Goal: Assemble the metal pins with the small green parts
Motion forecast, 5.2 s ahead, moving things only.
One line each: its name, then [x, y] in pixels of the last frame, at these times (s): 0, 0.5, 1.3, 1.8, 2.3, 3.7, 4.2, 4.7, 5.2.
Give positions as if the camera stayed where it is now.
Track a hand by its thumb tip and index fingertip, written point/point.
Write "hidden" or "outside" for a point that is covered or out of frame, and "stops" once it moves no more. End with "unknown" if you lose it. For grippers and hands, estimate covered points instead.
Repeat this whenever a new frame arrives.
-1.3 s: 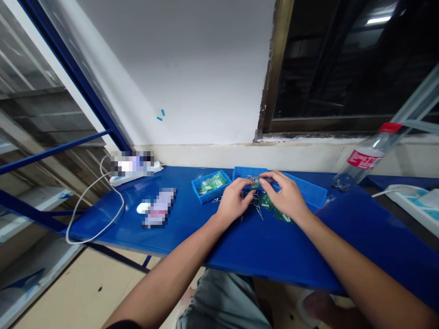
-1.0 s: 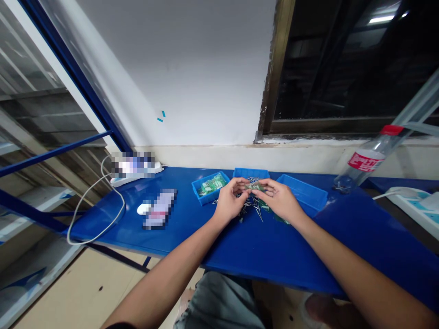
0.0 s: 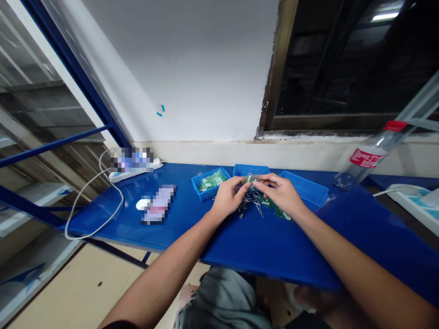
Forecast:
small green circuit board: [250, 180] [254, 180] [250, 179] [249, 183] [253, 180] [247, 182] [249, 184] [233, 175] hidden
left hand: [251, 185]/[253, 182] [251, 185]/[249, 180] [252, 186]/[246, 174] [254, 190]/[253, 181] [252, 187]/[249, 178] [251, 187]/[250, 182] [252, 191]/[249, 181] [233, 180]/[239, 172] [212, 178]/[212, 180]
right hand: [255, 185]/[254, 180] [255, 183]/[256, 183] [253, 185]/[253, 186] [255, 182]/[251, 184] [254, 184]/[254, 183] [253, 186]/[255, 175] [252, 190]/[254, 183] [255, 185]/[255, 179] [247, 199]/[245, 196]

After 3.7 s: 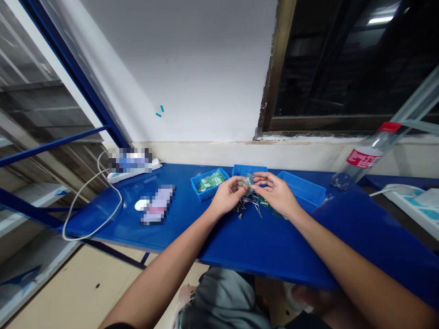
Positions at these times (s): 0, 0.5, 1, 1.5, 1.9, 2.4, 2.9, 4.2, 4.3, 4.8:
small green circuit board: [246, 182] [248, 184] [232, 175] hidden hidden hidden hidden hidden hidden hidden
left hand: [250, 187]/[248, 182] [251, 191]/[248, 182] [232, 180]/[238, 173] [211, 179]/[211, 180] [231, 182]/[234, 179] [242, 189]/[245, 191] [245, 188]/[250, 185] [246, 192]/[247, 177] [246, 194]/[246, 177] [247, 187]/[241, 170]
right hand: [252, 186]/[254, 176] [251, 190]/[253, 183] [254, 186]/[253, 179] [246, 199]/[244, 196] [238, 217]/[233, 203] [246, 202]/[244, 205] [250, 192]/[243, 190] [248, 192]/[245, 191] [248, 191]/[247, 193] [249, 190]/[247, 195]

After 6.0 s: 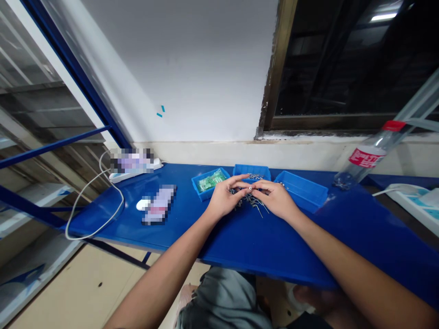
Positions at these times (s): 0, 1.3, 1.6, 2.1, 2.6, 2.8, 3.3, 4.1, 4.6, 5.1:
small metal pin: [250, 187] [256, 181] [251, 187] [249, 190] [251, 189] [248, 189] [249, 188] [249, 190] [251, 187] [282, 171]
left hand: [251, 190]/[251, 177] [247, 201]/[251, 201] [246, 193]/[251, 183] [248, 194]/[251, 181] [253, 192]/[253, 189] [250, 193]/[251, 189] [247, 191]/[250, 181] [246, 192]/[249, 182] [247, 191]/[251, 184] [246, 192]/[249, 191]
right hand: [252, 190]/[247, 191] [256, 181]/[255, 193] [252, 189]/[251, 186] [252, 193]/[250, 190] [253, 192]/[249, 190] [252, 190]/[249, 189] [250, 193]/[249, 188] [249, 192]/[251, 189] [254, 191]/[249, 182] [284, 173]/[282, 171]

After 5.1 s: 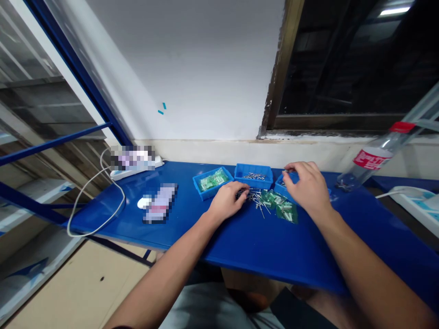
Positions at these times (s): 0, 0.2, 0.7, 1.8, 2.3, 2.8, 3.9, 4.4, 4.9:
left hand: [248, 192]/[251, 191] [247, 191]/[250, 190] [243, 188]/[248, 184] [245, 188]/[249, 185] [245, 189]/[249, 187] [249, 194]/[251, 179] [251, 189]/[247, 177] [253, 191]/[254, 189] [247, 194]/[250, 186]
right hand: [286, 174]/[285, 171] [288, 177]/[291, 177] [257, 195]/[250, 190] [252, 196]/[244, 194] [251, 199]/[244, 201] [256, 186]/[250, 183] [253, 192]/[252, 188] stops

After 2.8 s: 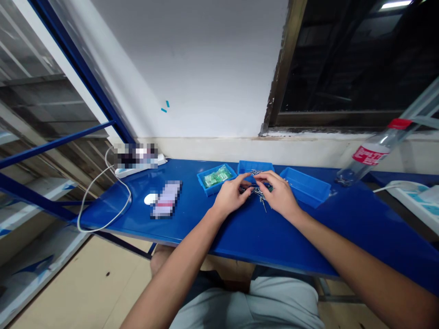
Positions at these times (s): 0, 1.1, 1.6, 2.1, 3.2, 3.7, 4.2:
left hand: [252, 189]/[254, 175] [254, 185]/[250, 173] [256, 186]/[257, 185] [250, 189]/[253, 182] [251, 187]/[254, 177] [252, 187]/[254, 184] [252, 185]/[250, 177]

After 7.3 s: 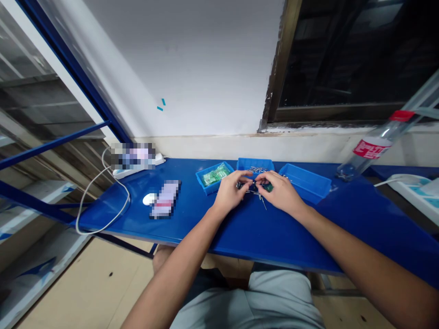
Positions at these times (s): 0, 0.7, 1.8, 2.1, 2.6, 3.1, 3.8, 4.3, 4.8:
small metal pin: [254, 182] [250, 185] [254, 183] [253, 182] [254, 181] [253, 181] [267, 170] [261, 173] [256, 181]
left hand: [251, 183]/[254, 176] [251, 182]/[250, 179] [255, 184]/[243, 175] [254, 184]/[247, 173] [254, 180]/[254, 178] [254, 181]/[252, 180] [261, 201]/[263, 193] [254, 195]/[255, 196] [250, 189]/[251, 186]
right hand: [260, 185]/[255, 182] [253, 188]/[252, 186] [257, 184]/[256, 186] [255, 186]/[253, 187] [254, 184]/[251, 185] [253, 185]/[249, 183] [268, 167]/[265, 178] [260, 173]/[259, 182] [257, 179]/[257, 181]

